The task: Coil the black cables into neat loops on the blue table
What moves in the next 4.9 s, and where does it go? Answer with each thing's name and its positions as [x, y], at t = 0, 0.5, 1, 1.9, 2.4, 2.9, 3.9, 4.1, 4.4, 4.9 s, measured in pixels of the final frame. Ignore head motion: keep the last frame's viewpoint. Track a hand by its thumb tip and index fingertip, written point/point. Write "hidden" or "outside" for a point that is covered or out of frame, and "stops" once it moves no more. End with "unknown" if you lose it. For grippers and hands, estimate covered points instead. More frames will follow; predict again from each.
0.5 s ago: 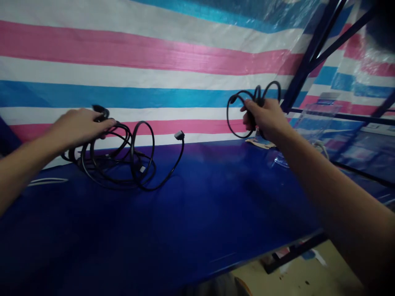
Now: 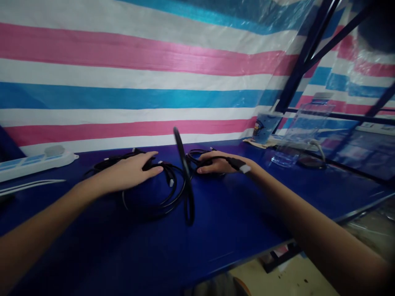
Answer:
black HDMI cable: [205, 163] [210, 171] [201, 164] [161, 151] [165, 151] [181, 149] [196, 160] [210, 169] [155, 137] [176, 139]
bundle of black cables: [117, 161] [124, 169] [127, 165] [118, 167] stops
right hand: [196, 172]/[197, 167] [188, 157]/[183, 141] [199, 179]/[204, 174] [167, 163]/[167, 155] [197, 141]/[195, 148] [211, 125]/[206, 131] [160, 181]/[166, 190] [167, 195]/[165, 196] [165, 176]/[160, 174] [195, 136]/[192, 130]

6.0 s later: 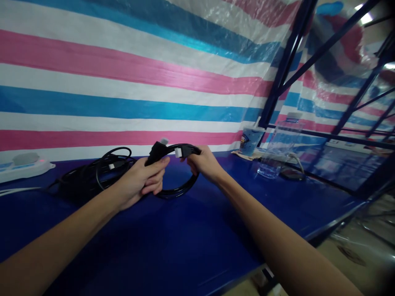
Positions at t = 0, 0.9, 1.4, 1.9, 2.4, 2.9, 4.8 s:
black HDMI cable: [174, 171] [181, 184] [185, 184] [178, 185] [176, 176] [175, 180] [183, 164]
left hand: [173, 161]/[153, 179] [168, 172]/[165, 164] [174, 182]/[175, 172] [165, 166]/[161, 162] [166, 163]/[166, 153] [162, 179]/[164, 161] unknown
right hand: [184, 158]/[183, 163] [189, 172]/[190, 170] [191, 169]/[193, 171] [190, 165]/[191, 164] [192, 160]/[192, 158] [186, 166]/[186, 169] [195, 148]/[199, 143]

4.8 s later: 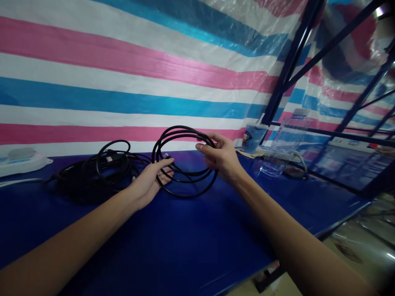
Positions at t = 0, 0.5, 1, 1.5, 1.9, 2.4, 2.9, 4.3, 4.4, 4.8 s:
black HDMI cable: [185, 161] [158, 151] [176, 152] [185, 166] [186, 166] [198, 146] [185, 160] [182, 165] [182, 166] [176, 167]
right hand: [197, 145]/[201, 140] [187, 155]/[189, 152] [199, 139]/[196, 140] [198, 146]/[195, 127] [198, 149]/[193, 134] [212, 135]/[207, 139] [200, 148]/[199, 154] [195, 146]/[190, 152] [193, 148]/[189, 155] [184, 161]/[180, 169]

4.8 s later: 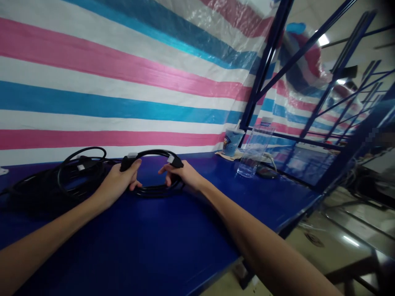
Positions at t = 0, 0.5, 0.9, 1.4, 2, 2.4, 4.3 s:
black HDMI cable: [154, 173] [171, 167] [166, 169] stops
black HDMI cable: hidden hidden hidden [93, 176] [98, 163] [105, 177] [143, 158]
bundle of black cables: [60, 183] [60, 183] [60, 183] [18, 189] [33, 193] [12, 189] [12, 189]
left hand: [144, 161]/[132, 180] [164, 153]/[156, 158] [125, 169]/[118, 173] [84, 182]/[74, 190] [58, 160]/[47, 143] [87, 139]/[99, 132] [71, 138]/[85, 145]
right hand: [162, 167]/[158, 175] [181, 161]/[186, 162] [176, 146]/[173, 148] [120, 163]/[118, 166] [139, 123]/[133, 123] [117, 152]/[115, 129] [160, 123]/[156, 122]

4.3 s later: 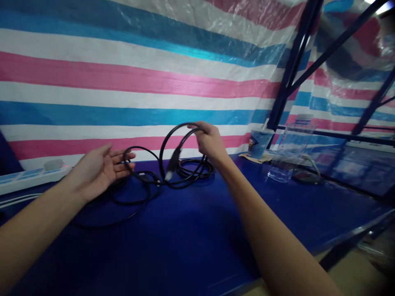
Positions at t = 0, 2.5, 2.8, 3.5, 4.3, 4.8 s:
black HDMI cable: [176, 160] [177, 191] [175, 192] [176, 179] [178, 179] [177, 187]
left hand: [123, 145]/[132, 150] [163, 189]/[160, 182] unknown
right hand: [190, 128]/[186, 128] [160, 144]/[162, 154] [166, 154]/[161, 152] [179, 167]/[186, 171] [193, 164]/[183, 169] [197, 153]/[192, 171]

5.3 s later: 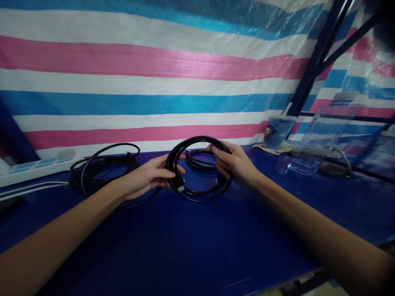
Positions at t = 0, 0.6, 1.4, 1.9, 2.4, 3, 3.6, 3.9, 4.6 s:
black HDMI cable: [199, 169] [200, 168] [209, 168] [200, 162] [209, 155] stops
left hand: [178, 173]/[184, 159] [176, 151]/[176, 144] [191, 169]/[188, 161] [189, 146]/[179, 160] [199, 156]/[197, 153] [198, 155]/[194, 152] [195, 148]/[189, 149] [199, 148]/[188, 151] [168, 188]/[154, 198]
right hand: [211, 148]/[206, 151] [210, 148]/[208, 151] [209, 154]/[202, 155] [210, 147]/[207, 150] [217, 155]/[215, 153] [214, 154]/[217, 155] [218, 148]/[222, 152] [219, 148]/[222, 154] [178, 159]/[186, 165]

